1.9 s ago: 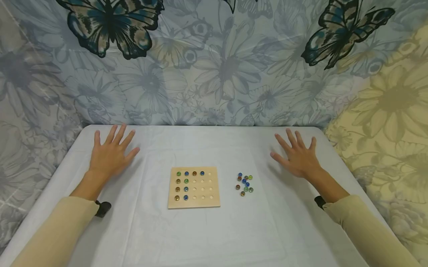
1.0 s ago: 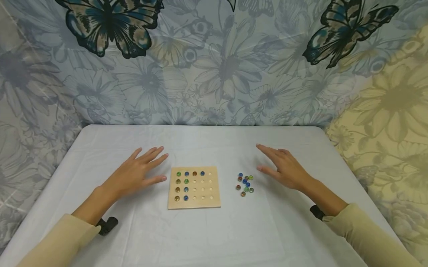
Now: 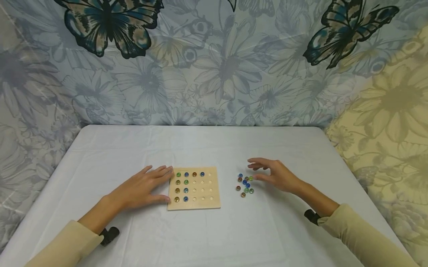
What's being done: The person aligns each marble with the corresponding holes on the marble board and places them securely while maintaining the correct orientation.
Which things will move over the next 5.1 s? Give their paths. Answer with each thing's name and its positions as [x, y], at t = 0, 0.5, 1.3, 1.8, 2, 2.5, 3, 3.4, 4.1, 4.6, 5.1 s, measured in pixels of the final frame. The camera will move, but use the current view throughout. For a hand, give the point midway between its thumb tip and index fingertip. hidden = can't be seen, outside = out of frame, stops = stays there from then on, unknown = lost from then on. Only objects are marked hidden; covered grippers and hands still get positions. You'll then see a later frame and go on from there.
yellow-green glass marble: [251, 179] [251, 179] [251, 178] [250, 177] [249, 175] [236, 176] [219, 186] [214, 196] [211, 198] stops
right hand: [257, 171] [256, 175] [256, 176] [255, 175] [253, 173] [239, 175] [224, 185] [217, 195] [223, 186] [242, 173] [250, 174]

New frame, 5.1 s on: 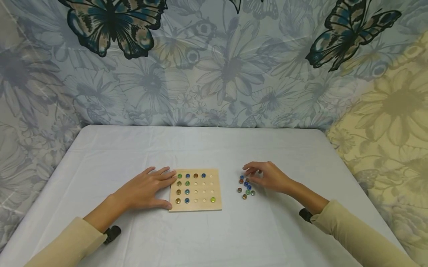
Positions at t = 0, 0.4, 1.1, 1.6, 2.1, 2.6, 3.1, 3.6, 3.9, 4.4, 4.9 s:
amber glass marble: [247, 179] [247, 180] [246, 177] [241, 174] [226, 178] [214, 187] [212, 191] stops
right hand: [252, 176] [252, 178] [251, 175] [245, 172] [230, 176] [217, 186] [216, 188] [229, 176] [238, 174] [245, 174] [245, 177]

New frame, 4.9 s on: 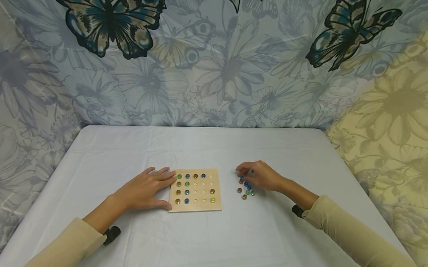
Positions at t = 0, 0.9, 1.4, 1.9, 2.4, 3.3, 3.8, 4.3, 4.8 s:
light blue glass marble: [241, 177] [239, 176] [233, 176] [220, 178] [213, 181] stops
right hand: [245, 177] [244, 175] [237, 174] [224, 176] [216, 180] [234, 173] [242, 177] [243, 181] [239, 178]

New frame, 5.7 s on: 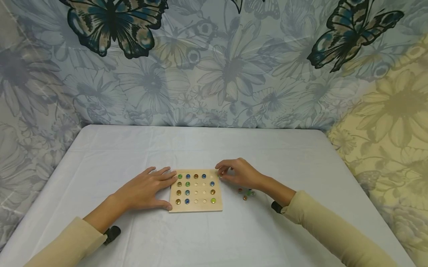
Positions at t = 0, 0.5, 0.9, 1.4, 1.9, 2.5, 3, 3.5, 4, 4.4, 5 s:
amber glass marble: [221, 175] [213, 175] stops
deep blue glass marble: [247, 185] [247, 185] [247, 185] [247, 185] [247, 185] [247, 185] [247, 185] [245, 184] [242, 180] [236, 179] [221, 183]
right hand: [223, 175] [216, 174] [214, 174] [224, 172] [244, 176] [251, 181] [251, 183] [250, 183] [247, 179] [240, 177] [225, 181]

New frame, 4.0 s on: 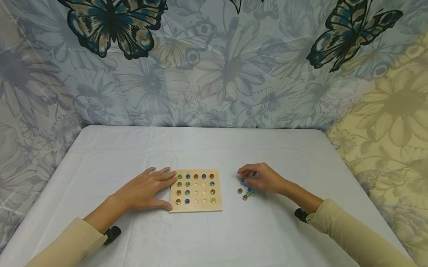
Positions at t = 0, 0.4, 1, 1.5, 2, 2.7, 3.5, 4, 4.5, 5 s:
deep blue glass marble: [242, 180] [236, 179] [221, 183] [212, 188] [208, 191] [204, 199] stops
right hand: [246, 179] [240, 177] [225, 181] [216, 187] [211, 191] [207, 198] [228, 180] [247, 179] [256, 185] [258, 190]

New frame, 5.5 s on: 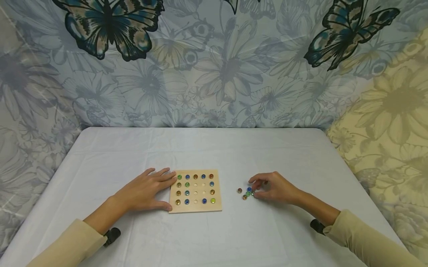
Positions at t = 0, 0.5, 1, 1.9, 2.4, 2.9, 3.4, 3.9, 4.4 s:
clear dark green glass marble: [253, 194] [253, 194] [250, 186] [222, 187] [207, 187] [204, 191] stops
right hand: [257, 191] [257, 190] [254, 184] [225, 184] [210, 185] [207, 190] [210, 185] [237, 182] [252, 186]

